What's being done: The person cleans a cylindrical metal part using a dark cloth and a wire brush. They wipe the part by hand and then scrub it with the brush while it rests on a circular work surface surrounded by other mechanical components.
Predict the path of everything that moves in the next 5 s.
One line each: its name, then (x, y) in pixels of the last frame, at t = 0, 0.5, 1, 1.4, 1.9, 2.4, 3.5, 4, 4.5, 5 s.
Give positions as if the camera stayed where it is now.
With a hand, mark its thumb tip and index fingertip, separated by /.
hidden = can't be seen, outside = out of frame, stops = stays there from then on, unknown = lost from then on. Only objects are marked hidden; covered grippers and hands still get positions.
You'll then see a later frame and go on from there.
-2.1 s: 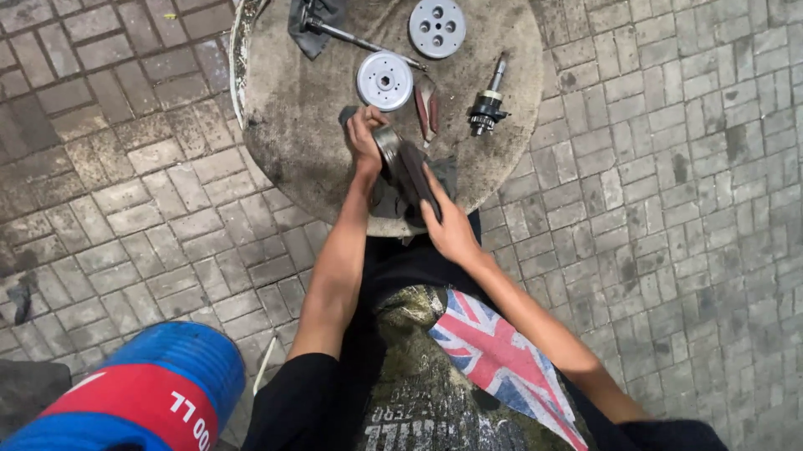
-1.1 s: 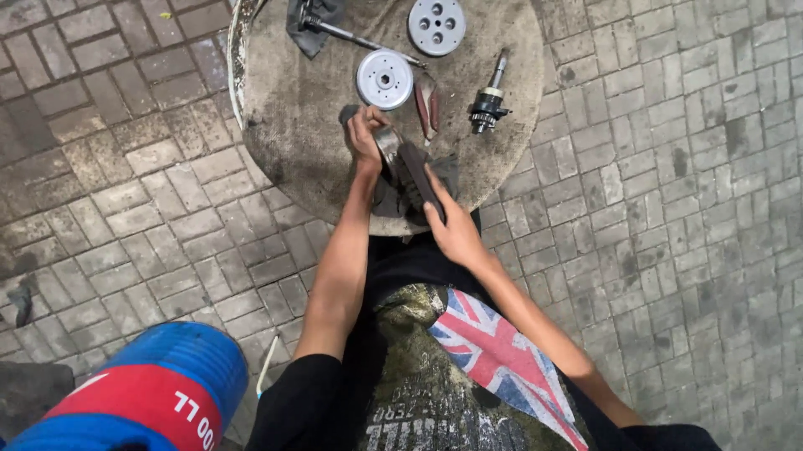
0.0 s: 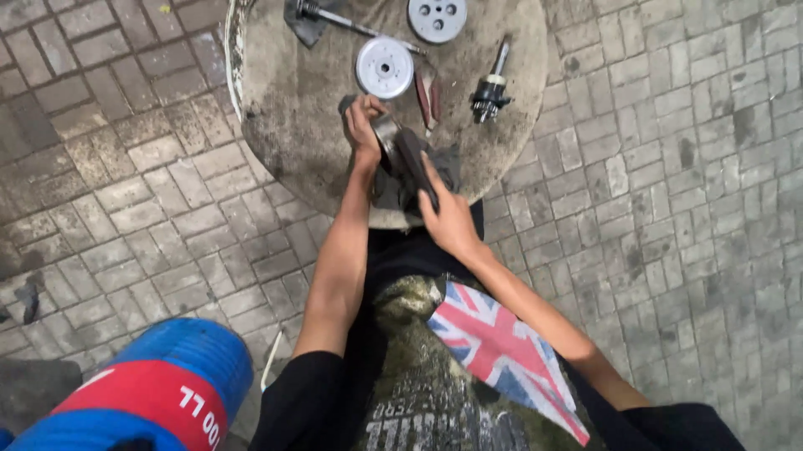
dark wooden wire brush: (418, 169) (417, 176) (426, 178) (407, 159) (400, 134) (393, 119) (397, 118) (399, 141) (442, 140) (444, 124)
left hand: (357, 97)/(374, 102) (356, 91)/(373, 110) (359, 100)/(366, 97) (354, 97)/(380, 110) (352, 102)/(366, 101) (351, 91)/(363, 96) (351, 98)/(361, 95) (356, 96)/(366, 93) (356, 88)/(386, 111) (333, 106)/(369, 121)
right hand: (424, 194)/(422, 154) (424, 197)/(421, 160) (433, 200)/(432, 162) (412, 178)/(406, 142) (405, 160)/(402, 116) (400, 145)/(398, 105) (402, 142)/(396, 104) (406, 162)/(407, 121) (440, 161)/(457, 132) (440, 149)/(461, 118)

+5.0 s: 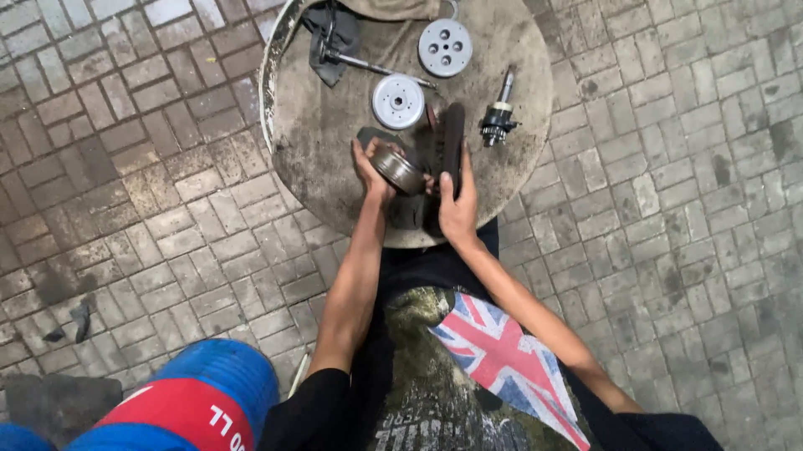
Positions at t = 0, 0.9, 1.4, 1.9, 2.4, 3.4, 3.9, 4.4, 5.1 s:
dark wooden wire brush: (452, 148) (429, 197) (427, 184) (423, 182) (412, 167) (411, 141) (408, 140) (413, 141) (415, 154)
left hand: (353, 138)/(385, 149) (369, 127)/(402, 147) (366, 128)/(397, 144) (367, 133)/(393, 146) (367, 133)/(380, 140) (417, 148)/(380, 124) (373, 128)/(383, 127) (375, 134)/(383, 141) (377, 130)/(386, 132)
right hand: (449, 170)/(468, 142) (440, 219)/(436, 185) (437, 200)/(431, 168) (430, 200)/(424, 167) (420, 181)/(417, 150) (417, 159)/(413, 130) (414, 157)/(411, 131) (418, 159)/(422, 131) (412, 176)/(413, 143)

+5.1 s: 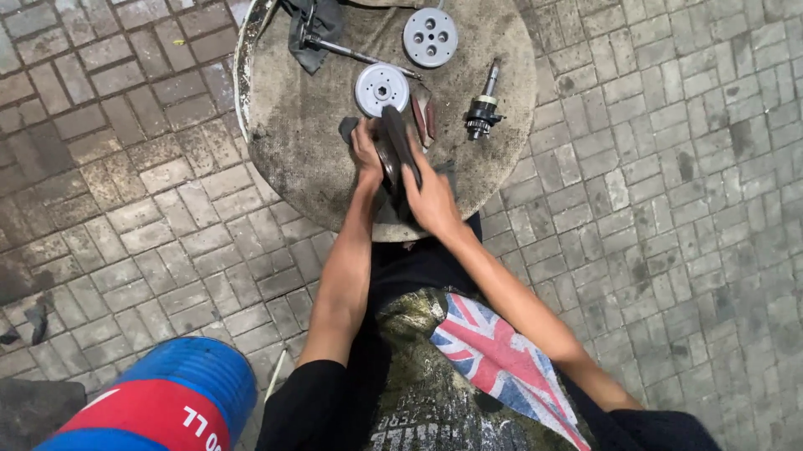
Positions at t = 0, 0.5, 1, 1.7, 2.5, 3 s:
dark wooden wire brush: (400, 145) (397, 137) (400, 143) (408, 148) (420, 179) (424, 192)
right hand: (397, 168)/(397, 134) (404, 158)/(404, 122) (407, 165)/(405, 130) (407, 163)/(405, 132) (429, 196)/(426, 169) (431, 210)/(432, 177)

